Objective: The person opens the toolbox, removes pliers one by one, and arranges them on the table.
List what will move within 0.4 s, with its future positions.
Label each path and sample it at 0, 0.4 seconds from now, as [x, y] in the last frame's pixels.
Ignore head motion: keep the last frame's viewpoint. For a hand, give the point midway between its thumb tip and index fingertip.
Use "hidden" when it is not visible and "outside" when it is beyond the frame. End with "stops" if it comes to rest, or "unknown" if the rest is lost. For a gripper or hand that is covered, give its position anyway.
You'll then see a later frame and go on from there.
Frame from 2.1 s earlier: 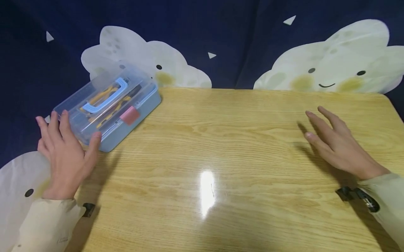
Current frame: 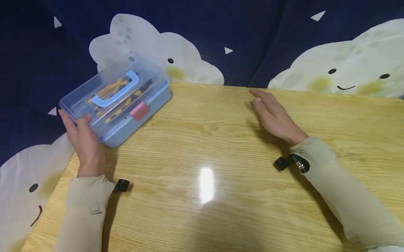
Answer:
right hand: [254, 95] [240, 89]

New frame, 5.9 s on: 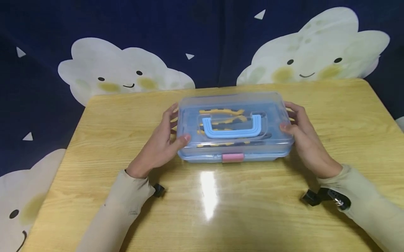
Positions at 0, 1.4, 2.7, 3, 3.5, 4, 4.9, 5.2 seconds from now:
left hand: [186, 117] [189, 123] [188, 124] [188, 123] [188, 123] [189, 124] [184, 126] [185, 127]
right hand: [283, 112] [281, 110] [284, 113] [285, 113] [286, 113] [287, 114] [284, 135] [267, 166]

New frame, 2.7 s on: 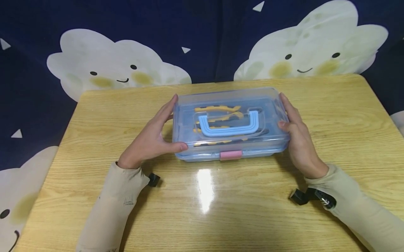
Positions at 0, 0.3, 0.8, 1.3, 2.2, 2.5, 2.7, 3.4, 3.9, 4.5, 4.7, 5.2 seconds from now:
right hand: [282, 109] [283, 109] [284, 109] [285, 111] [283, 133] [265, 164] [252, 167] [231, 175] [235, 166] [233, 158] stops

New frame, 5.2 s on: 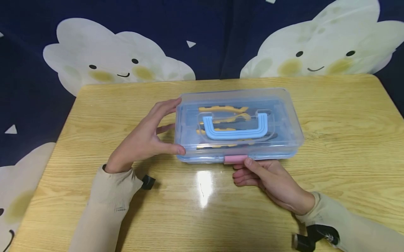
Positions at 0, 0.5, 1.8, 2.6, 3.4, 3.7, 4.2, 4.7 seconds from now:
right hand: [240, 163] [240, 164] [240, 167] [240, 169] [241, 175] [240, 193] [260, 175] [282, 133]

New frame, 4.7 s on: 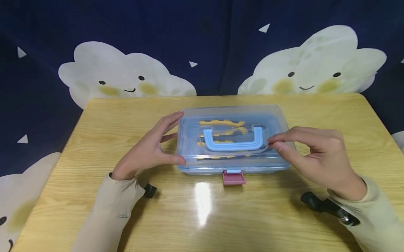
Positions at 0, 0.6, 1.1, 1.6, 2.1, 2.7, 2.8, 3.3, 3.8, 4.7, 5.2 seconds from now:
right hand: [274, 144] [283, 128] [279, 131] [282, 134] [284, 134] stops

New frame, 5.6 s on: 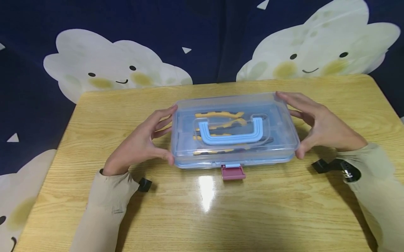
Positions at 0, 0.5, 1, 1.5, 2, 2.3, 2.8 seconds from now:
left hand: [179, 134] [177, 129] [174, 122] [171, 117] [172, 113] [171, 110] [171, 103]
right hand: [287, 125] [286, 122] [290, 113] [292, 106] [292, 99] [292, 94] [291, 86]

